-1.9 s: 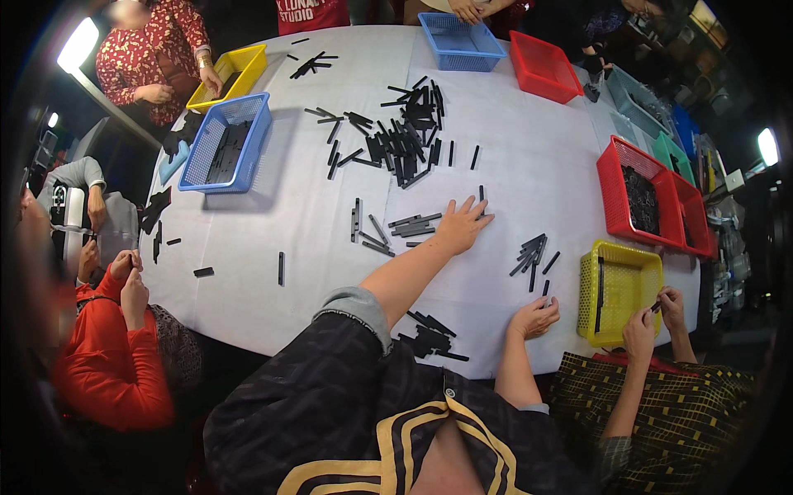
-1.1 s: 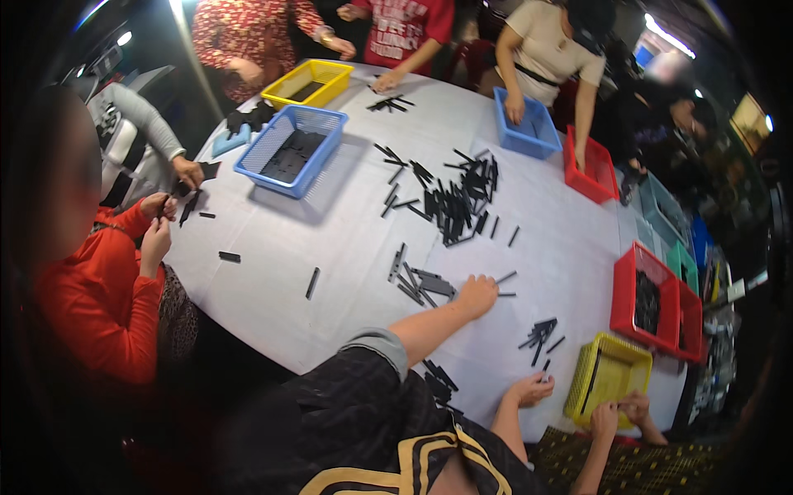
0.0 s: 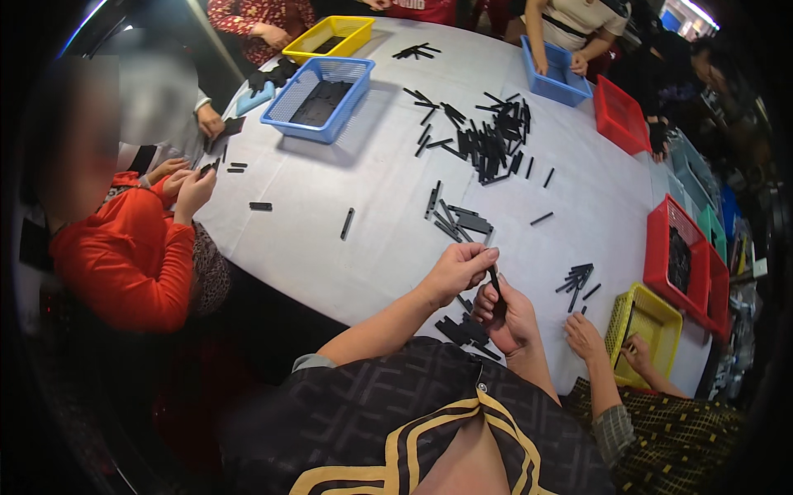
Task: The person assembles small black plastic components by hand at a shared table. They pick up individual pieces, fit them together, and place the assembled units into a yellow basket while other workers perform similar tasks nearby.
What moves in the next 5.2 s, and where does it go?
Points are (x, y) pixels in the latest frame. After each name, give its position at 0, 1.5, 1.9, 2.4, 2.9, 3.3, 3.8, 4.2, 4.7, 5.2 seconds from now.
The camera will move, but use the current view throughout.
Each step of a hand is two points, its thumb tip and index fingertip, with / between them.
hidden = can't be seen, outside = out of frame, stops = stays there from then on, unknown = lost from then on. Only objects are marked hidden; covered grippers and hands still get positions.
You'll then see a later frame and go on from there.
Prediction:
black plastic stick: (496, 285) (473, 289) (474, 279) (469, 299) (468, 276) (463, 277) (547, 290) (587, 307) stops
black plastic stick: (541, 219) (541, 219) (541, 219) (541, 219) (541, 219) (541, 219) (541, 219) (541, 219) (546, 217) (485, 255)
left hand: (495, 251)/(495, 268) (481, 195)/(473, 189) (478, 254)/(470, 259) (498, 240)/(490, 214) (463, 219)/(462, 224) (475, 252)/(469, 247) (448, 247)/(440, 241) (441, 252)/(439, 245) (440, 253)/(437, 245) (485, 222)/(474, 199)
right hand: (503, 275)/(496, 299) (487, 286)/(484, 312) (491, 280)/(484, 304) (476, 285)/(469, 301) (481, 283)/(475, 302) (477, 285)/(467, 302) (542, 301)/(537, 314) (587, 309)/(588, 318) (534, 222)/(543, 232) (487, 254)/(483, 264)

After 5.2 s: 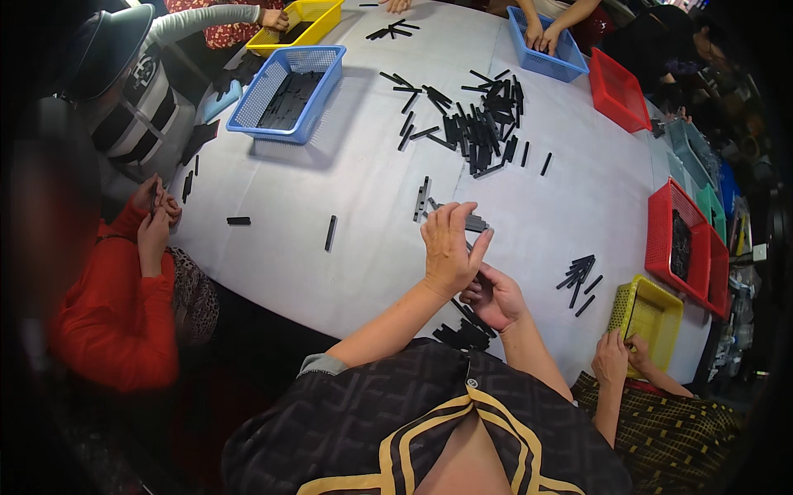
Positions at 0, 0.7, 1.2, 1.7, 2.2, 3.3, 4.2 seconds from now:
black plastic stick: (481, 277) (468, 300) (468, 316) (461, 309) (458, 293) (583, 323) (583, 323)
black plastic stick: (481, 242) (481, 242) (481, 242) (481, 242) (481, 242) (492, 260) (479, 293)
left hand: (478, 230)/(465, 206) (464, 249)/(461, 260) (470, 279)/(467, 252) (465, 254)/(460, 248) (465, 262)/(465, 254) (491, 261)/(486, 262) (474, 246)/(469, 273)
right hand: (482, 263)/(478, 274) (483, 288)/(478, 309) (477, 292)/(475, 319) (474, 296)/(469, 322) (464, 297)/(458, 315) (487, 280)/(473, 282) (490, 294)/(485, 323)

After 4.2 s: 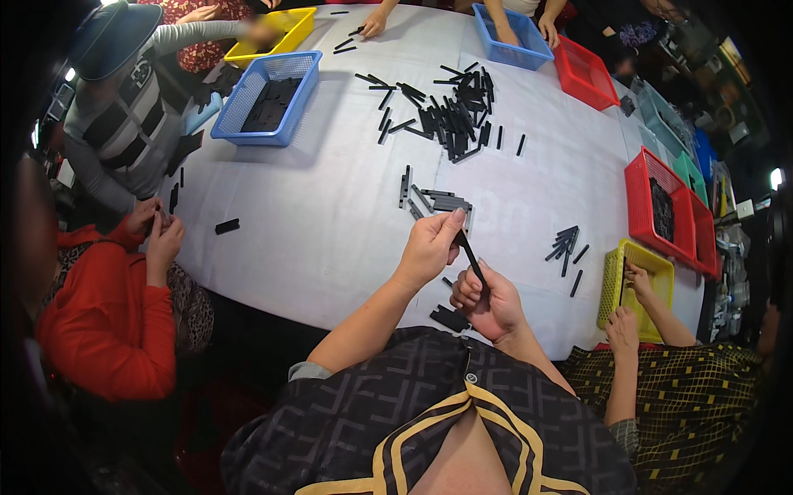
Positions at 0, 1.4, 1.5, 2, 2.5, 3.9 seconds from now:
black plastic stick: (472, 260) hidden hidden (471, 262) (468, 259) (479, 278)
left hand: (462, 213)/(460, 241) (514, 269)/(516, 243) (501, 244)/(502, 226) (466, 232)/(464, 241) (461, 223)/(464, 228) (469, 237)/(467, 237)
right hand: (483, 259)/(481, 288) (444, 273)/(444, 287) (449, 269)/(452, 291) (479, 251)/(482, 283) (478, 252)/(471, 284) (484, 270)/(474, 291)

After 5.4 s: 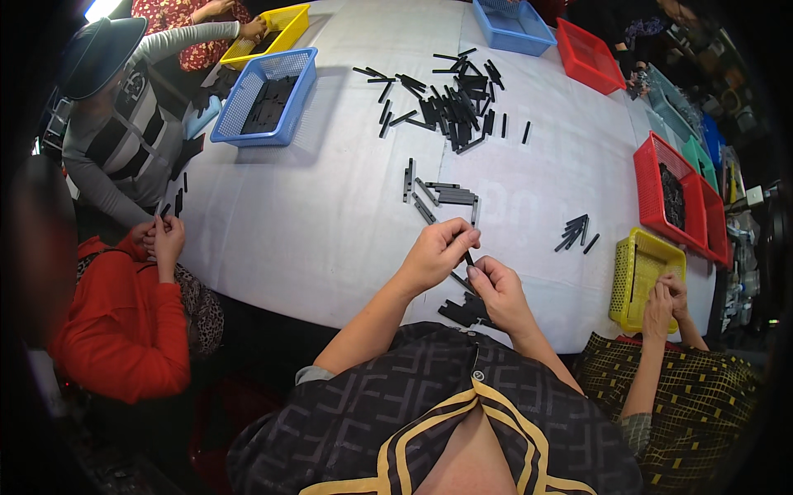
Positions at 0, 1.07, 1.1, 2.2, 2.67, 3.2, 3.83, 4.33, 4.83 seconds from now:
black plastic stick: (470, 261) (592, 268) (592, 268) hidden hidden hidden hidden hidden hidden
black plastic stick: (473, 213) (505, 232) (506, 233) (492, 272) (478, 284) (481, 268) (476, 275) (473, 266) (478, 268)
left hand: (468, 225)/(471, 241) (491, 250)/(488, 261) (489, 252)/(486, 263) (487, 238)/(478, 233) (527, 223)/(524, 196) (473, 228)/(476, 231) (475, 240)/(471, 256) (447, 220)/(462, 245) (459, 237)/(463, 243)
right hand: (472, 271)/(472, 281) (497, 243)/(484, 241) (497, 244)/(484, 243) (499, 262)/(488, 286) (475, 264)/(479, 292) (487, 258)/(495, 291) (485, 260)/(483, 296) (488, 257)/(488, 296) (500, 254)/(479, 286)

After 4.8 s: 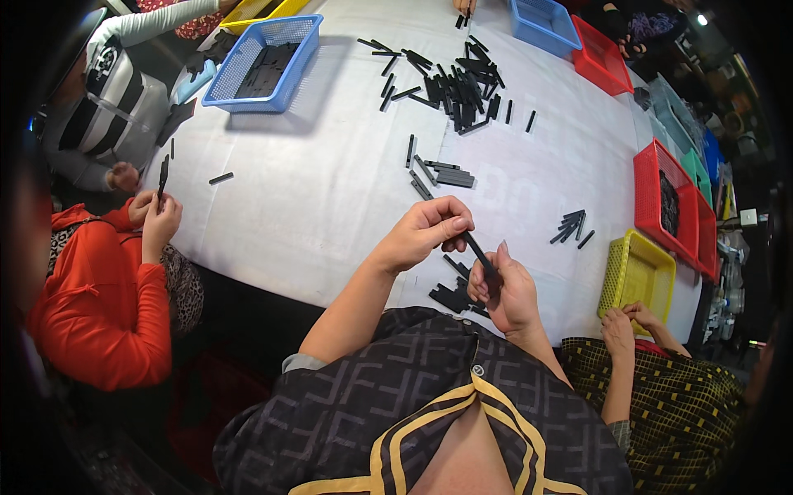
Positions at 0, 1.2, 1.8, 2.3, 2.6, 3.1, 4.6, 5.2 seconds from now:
black plastic stick: (480, 255) (590, 261) hidden hidden hidden hidden hidden hidden
black plastic stick: (419, 191) (422, 196) (440, 224) (467, 271) (465, 271) (481, 273) (465, 267) (466, 247)
left hand: (465, 222)/(467, 228) (425, 212)/(431, 204) (473, 262)/(482, 252) (491, 197)/(493, 173) (476, 192)/(475, 177) (473, 238)/(470, 237) (459, 201)/(468, 236) (462, 213)/(465, 242)
right hand: (505, 243)/(481, 274) (553, 244)/(556, 241) (477, 243)/(476, 268) (477, 243)/(473, 266) (475, 254)/(474, 279) (489, 249)/(485, 282) (481, 251)/(468, 280) (473, 257)/(462, 270)

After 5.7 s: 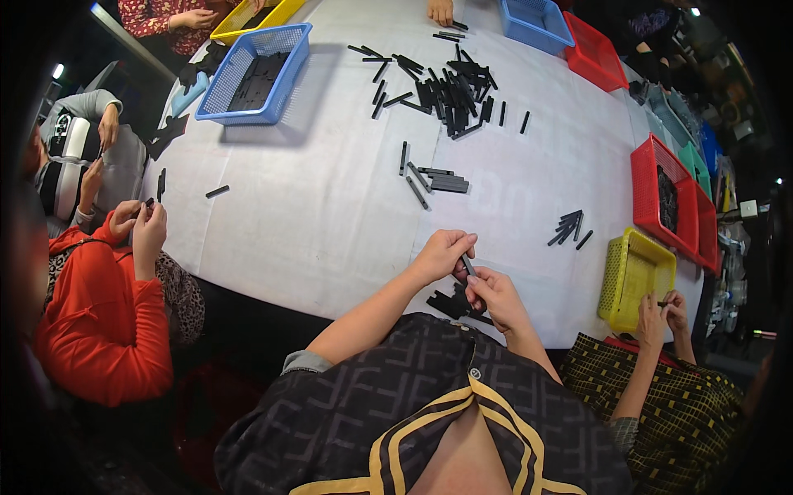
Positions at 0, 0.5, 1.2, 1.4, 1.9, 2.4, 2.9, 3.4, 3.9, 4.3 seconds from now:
black plastic stick: (468, 266) (419, 294) (406, 318) (406, 306) (475, 281) (585, 286) stops
black plastic stick: (416, 192) (416, 192) (416, 192) (416, 192) (416, 192) (416, 203) (475, 246) (473, 293) (475, 300) (471, 301)
left hand: (474, 237)/(469, 254) (519, 233)/(513, 215) (418, 183)/(430, 190) (458, 232)/(458, 239) (433, 226)/(431, 228) (411, 206)/(413, 200) (472, 240)/(467, 241) (460, 223)/(472, 247) (471, 254)/(465, 250) (472, 246)/(471, 254)
right hand: (470, 278)/(461, 281) (449, 286)/(444, 291) (466, 279)/(450, 265) (466, 276)/(453, 260) (492, 273)/(483, 265) (576, 260)/(577, 259) (476, 254)/(461, 260) (485, 272)/(478, 298) stops

